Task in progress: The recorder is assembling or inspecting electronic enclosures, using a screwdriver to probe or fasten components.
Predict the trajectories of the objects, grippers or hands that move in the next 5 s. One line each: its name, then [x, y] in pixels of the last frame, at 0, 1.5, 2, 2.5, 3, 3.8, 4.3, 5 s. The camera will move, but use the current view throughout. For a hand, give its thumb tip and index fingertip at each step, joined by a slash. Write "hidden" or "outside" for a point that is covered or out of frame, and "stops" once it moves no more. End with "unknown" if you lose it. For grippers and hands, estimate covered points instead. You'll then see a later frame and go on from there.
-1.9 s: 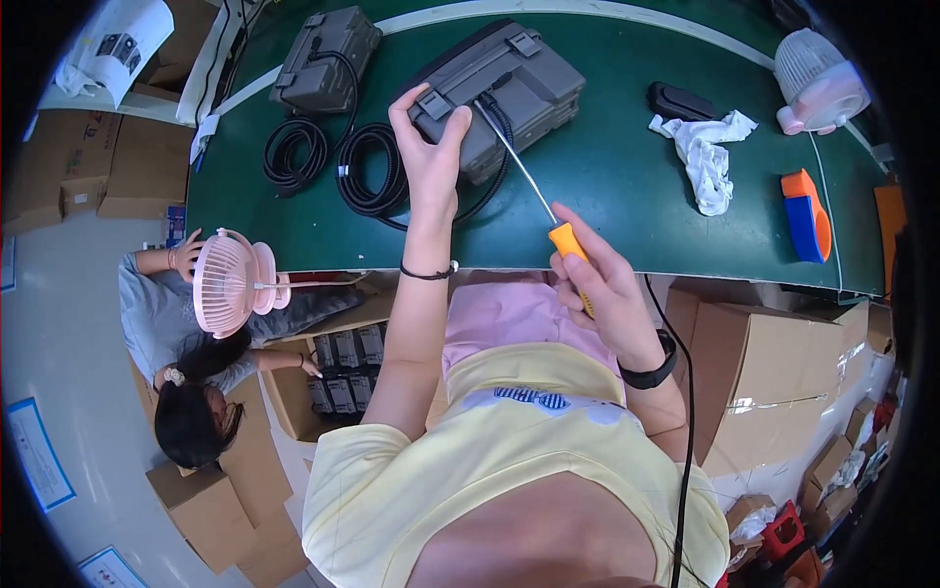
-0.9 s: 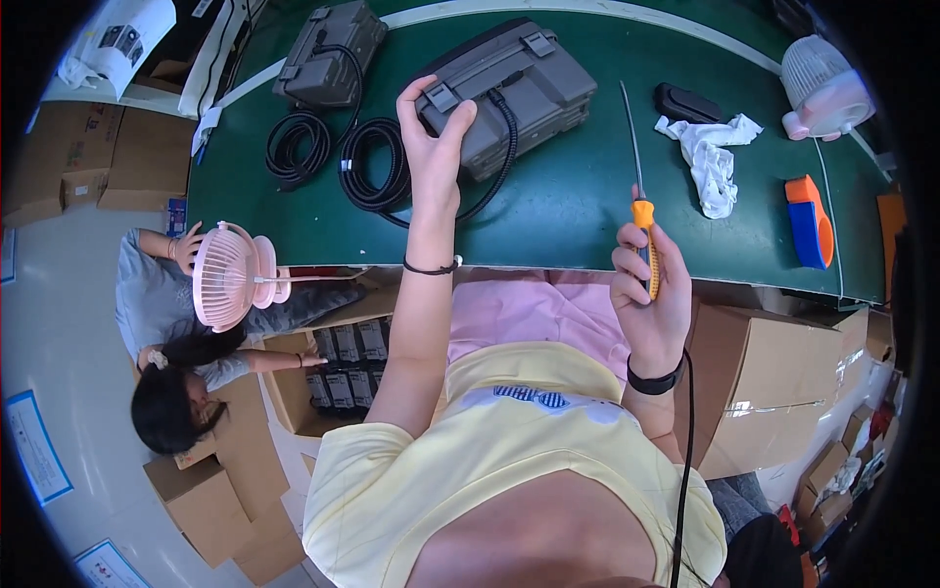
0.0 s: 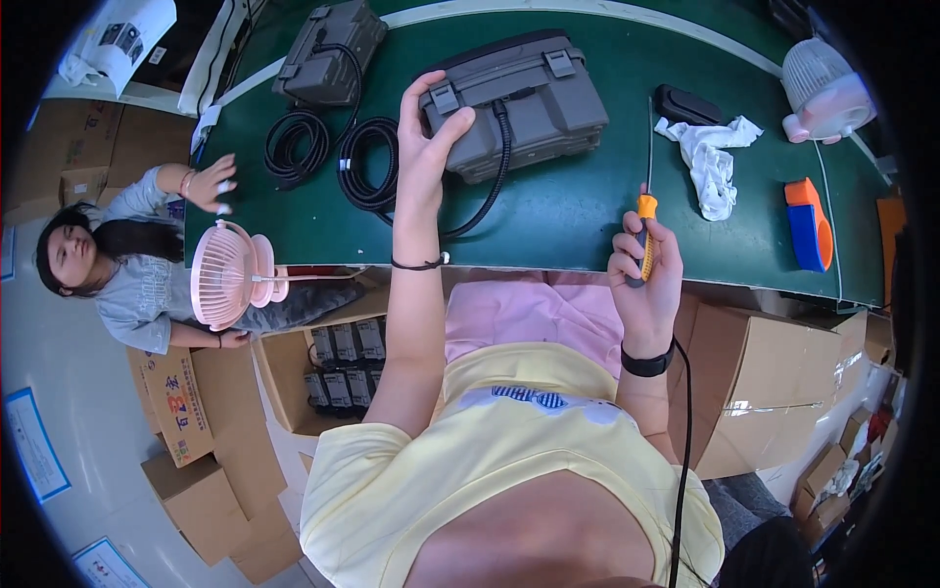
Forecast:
orange-handled screwdriver: [648, 193] [636, 148] [632, 157] [634, 155] [629, 156] [623, 144] [623, 139] [639, 148]
gray plastic enclosure with cable: [514, 106] [514, 151] [502, 131] [500, 128] [461, 129] [346, 97] stops
left hand: [474, 112]/[443, 74] [501, 205]/[453, 143] [452, 134]/[429, 95] [444, 110]/[437, 83] [441, 171]/[403, 143] [387, 149]/[357, 122] [455, 201]/[451, 189] [455, 201]/[454, 195]
right hand: [653, 221]/[645, 191] [629, 187]/[642, 149] [623, 190]/[637, 155] [625, 187]/[639, 151] [623, 190]/[635, 157] [622, 180]/[632, 146] [622, 180]/[630, 145] [630, 185]/[643, 153]

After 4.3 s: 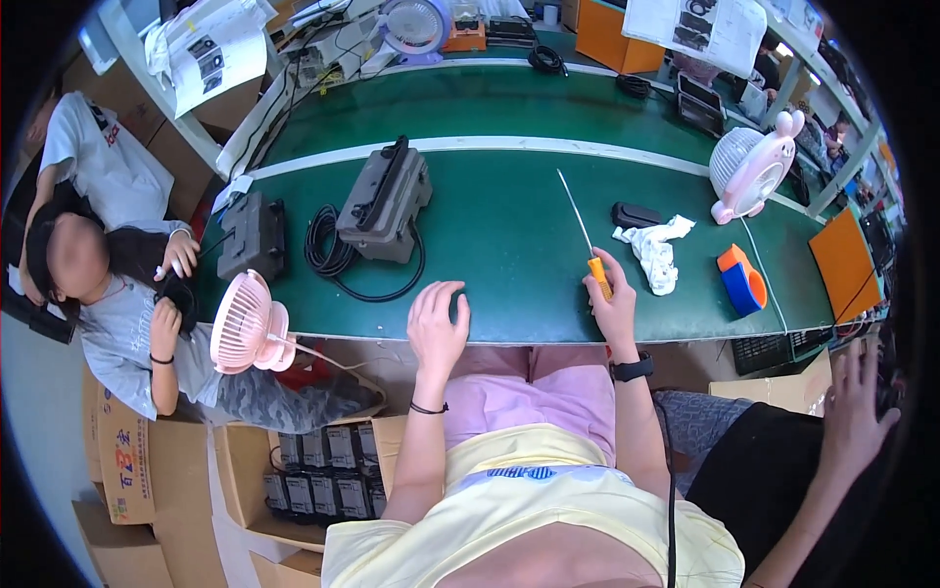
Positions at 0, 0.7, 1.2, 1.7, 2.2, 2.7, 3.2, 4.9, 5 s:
orange-handled screwdriver: [589, 245] [601, 250] [633, 263] [633, 262] [627, 259] [625, 255] [614, 250] [592, 261] [591, 260]
left hand: [461, 297]/[459, 286] [461, 297]/[461, 291] [471, 306]/[473, 299] [476, 311]/[479, 298] [471, 306]/[474, 299] [472, 304]/[474, 295] [468, 300]/[472, 292] [451, 305]/[454, 298] [450, 306]/[454, 299]
right hand: [589, 278]/[594, 250] [596, 279]/[604, 253] [620, 288]/[637, 266] [620, 288]/[637, 267] [615, 287]/[630, 263] [615, 282]/[630, 259] [607, 278]/[621, 253] [593, 286]/[601, 262] [592, 286]/[600, 262]

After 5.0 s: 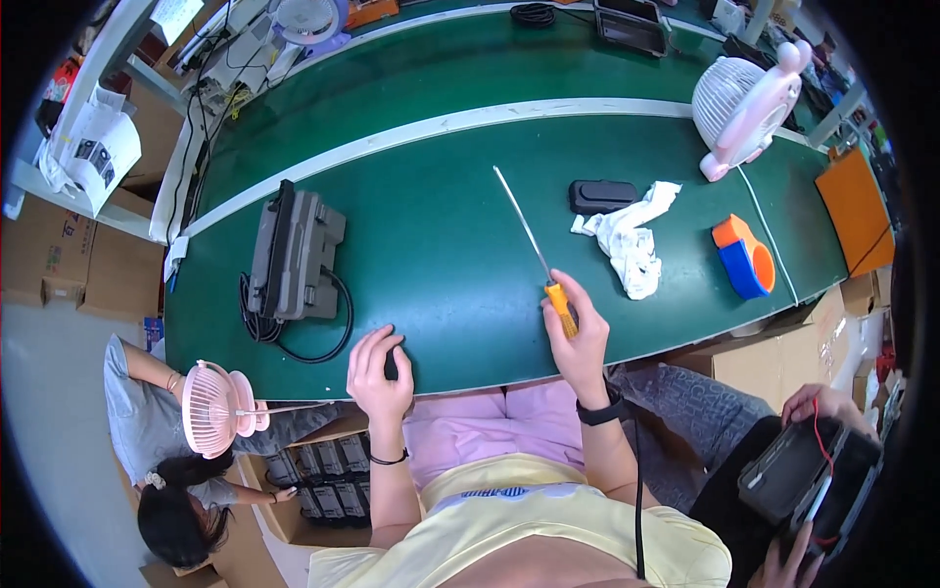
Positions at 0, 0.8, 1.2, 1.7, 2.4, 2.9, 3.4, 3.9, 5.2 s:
orange-handled screwdriver: [546, 270] [565, 268] [569, 258] [548, 160] [617, 149] [577, 168] [575, 171] [580, 178] [583, 176]
gray plastic enclosure with cable: [298, 253] [298, 253] [298, 253] [298, 253] [298, 253] [251, 246] [229, 262] stops
left hand: [394, 347]/[396, 339] [390, 349]/[396, 343] [399, 343]/[399, 335] [404, 344]/[404, 334] [333, 309]/[255, 304] [280, 281]/[212, 271] [260, 272]/[214, 278] [375, 217]/[358, 199] [281, 520]/[268, 535]
right hand: [551, 303]/[558, 272] [558, 304]/[572, 269] [558, 293]/[566, 269] [545, 184]/[551, 169] [608, 179]/[606, 168] [581, 199]/[585, 181] stops

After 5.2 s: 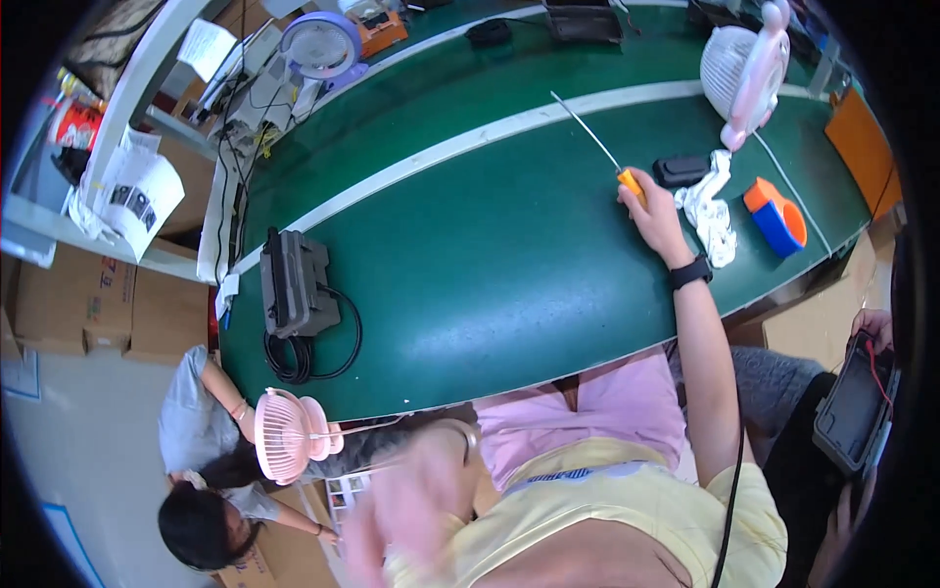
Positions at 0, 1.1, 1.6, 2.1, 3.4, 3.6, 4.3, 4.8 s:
orange-handled screwdriver: [614, 163] [608, 163] [610, 163] [602, 163] [608, 151] [621, 148] [581, 158] [594, 165]
gray plastic enclosure with cable: hidden hidden hidden [395, 114] [412, 189] [477, 240] [536, 272] [541, 253]
red wire with white connector: hidden hidden hidden hidden hidden [407, 280] [511, 384] [511, 384]
left hand: [383, 532]/[371, 550] outside outside [326, 535]/[380, 530] [438, 248]/[414, 232] [554, 340]/[543, 296] [448, 267]/[441, 198] [537, 276]/[505, 235]
right hand: [616, 186]/[619, 171] [615, 186]/[619, 171] [616, 186]/[618, 171] [616, 188]/[618, 173] [616, 176]/[615, 163] [623, 173]/[614, 164] [587, 209]/[578, 186] [588, 206]/[584, 189]

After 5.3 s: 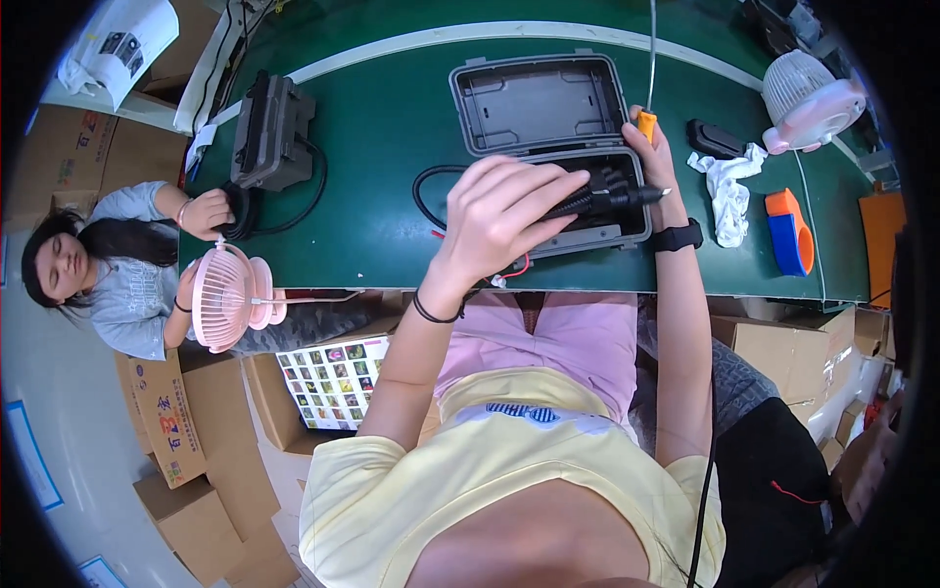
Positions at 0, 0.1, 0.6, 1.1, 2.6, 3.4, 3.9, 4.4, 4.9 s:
orange-handled screwdriver: [649, 96] [658, 99] [678, 102] [680, 104] [681, 102] [681, 108] [661, 105] [643, 91] [645, 94]
gray plastic enclosure with cable: [555, 162] [557, 161] [569, 157] [572, 149] [571, 151] [565, 161] [545, 160] [537, 156] [534, 161]
coiled black cable: [580, 194] [562, 175] [428, 138] stops
red wire with white connector: [499, 278] [499, 278] [499, 278] [546, 266] [554, 184] [545, 191] [504, 177] hidden hidden
left hand: [560, 213]/[571, 175] [537, 212]/[526, 180] [484, 248]/[502, 245] [524, 258]/[516, 249] [531, 208]/[539, 180] [544, 245]/[550, 211] [517, 213]/[489, 165] [519, 188]/[439, 150] [516, 191]/[463, 166]
right hand: [620, 121]/[625, 112] [628, 123]/[634, 115] [641, 125]/[643, 117] [644, 124]/[648, 117] [643, 124]/[650, 117] [632, 136]/[647, 121] [621, 136]/[630, 126] [628, 101]/[617, 111] [607, 116]/[626, 118]

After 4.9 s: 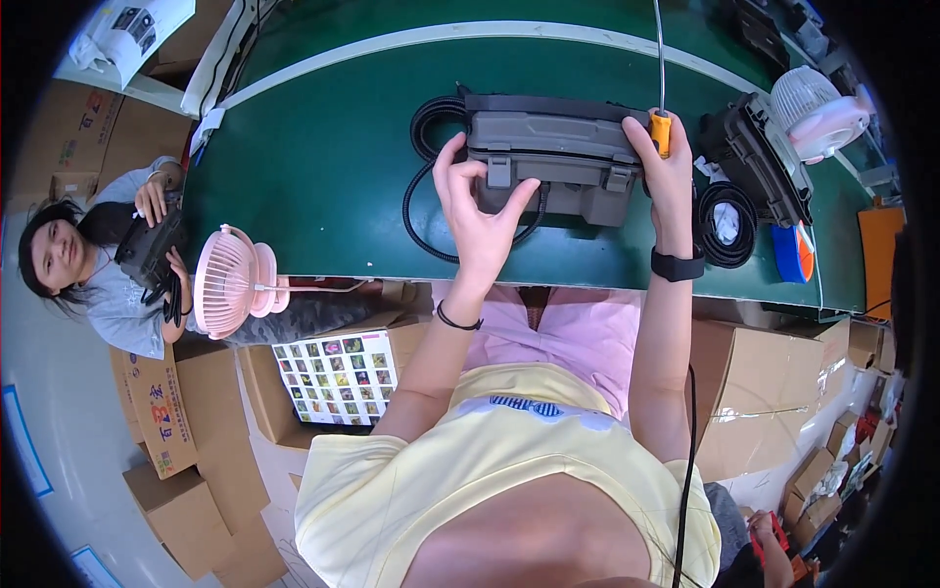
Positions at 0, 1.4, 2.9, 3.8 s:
orange-handled screwdriver: [662, 98] [709, 182] [622, 134] [646, 130]
gray plastic enclosure with cable: [552, 157] [561, 183] [552, 155] [569, 159]
left hand: [533, 186]/[481, 158] [527, 208]/[493, 179] [545, 196]/[523, 158] [581, 149]/[595, 99]
right hand: [625, 118]/[641, 121] [619, 206]/[662, 197] [619, 138]/[626, 131] [625, 139]/[632, 142]

